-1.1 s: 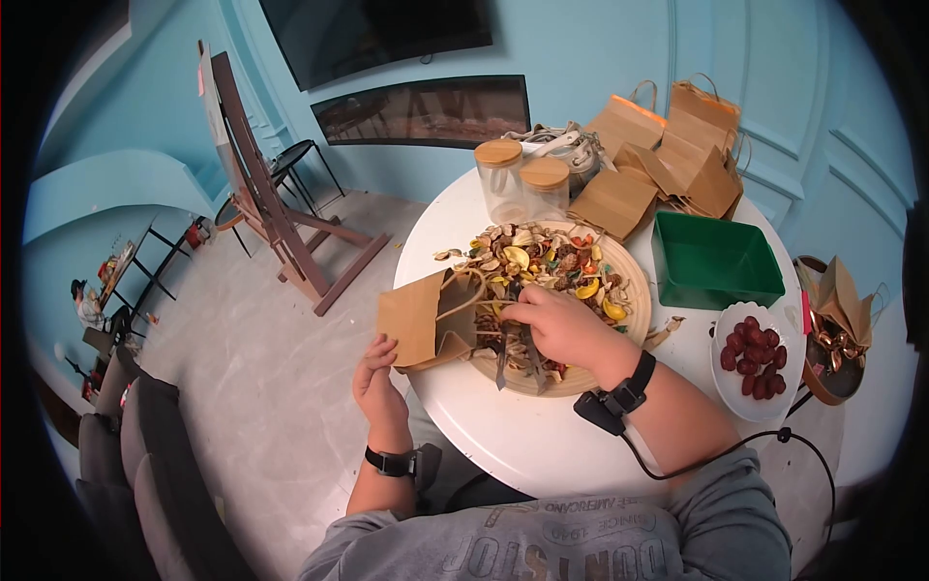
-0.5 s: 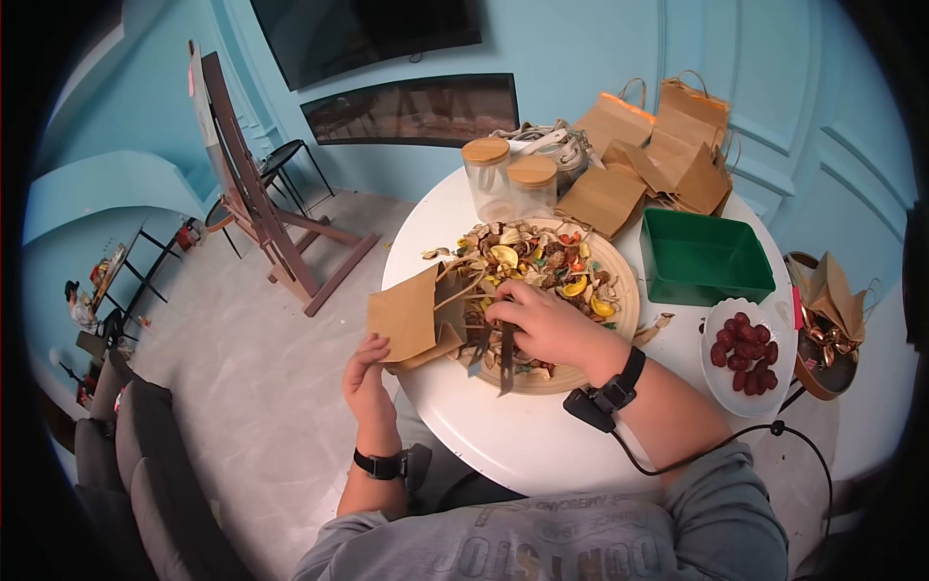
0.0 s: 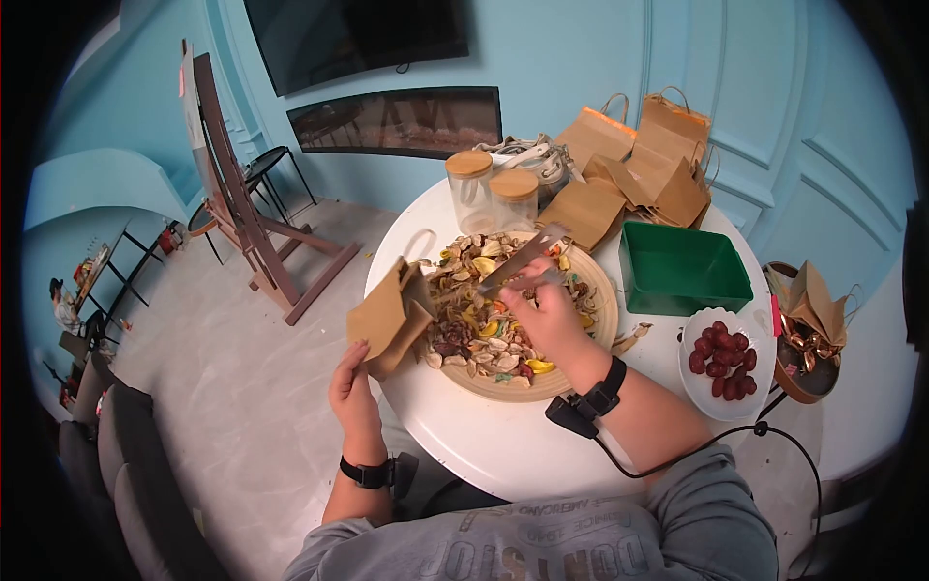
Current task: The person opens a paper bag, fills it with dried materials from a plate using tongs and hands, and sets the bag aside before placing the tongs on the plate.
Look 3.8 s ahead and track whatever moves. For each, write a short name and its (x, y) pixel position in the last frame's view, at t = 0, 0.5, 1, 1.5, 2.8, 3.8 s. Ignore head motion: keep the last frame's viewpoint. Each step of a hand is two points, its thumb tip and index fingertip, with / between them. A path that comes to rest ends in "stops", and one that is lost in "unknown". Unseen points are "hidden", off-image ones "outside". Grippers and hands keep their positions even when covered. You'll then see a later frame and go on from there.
brown paper bag with handles: (390, 318) (386, 369) (316, 314) (378, 308) (386, 302) (592, 211)
metal tongs: (523, 261) (536, 251) (526, 253) (515, 247) (495, 292) hidden
left hand: (362, 365)/(367, 350) (372, 408)/(354, 403) (329, 388)/(316, 370) (380, 363)/(377, 343) (384, 348)/(383, 341) (536, 212)/(544, 171)
right hand: (500, 300)/(508, 272) (520, 274)/(530, 248) (512, 280)/(522, 253) (505, 286)/(517, 254) (516, 310)/(508, 279) (514, 314)/(508, 291)

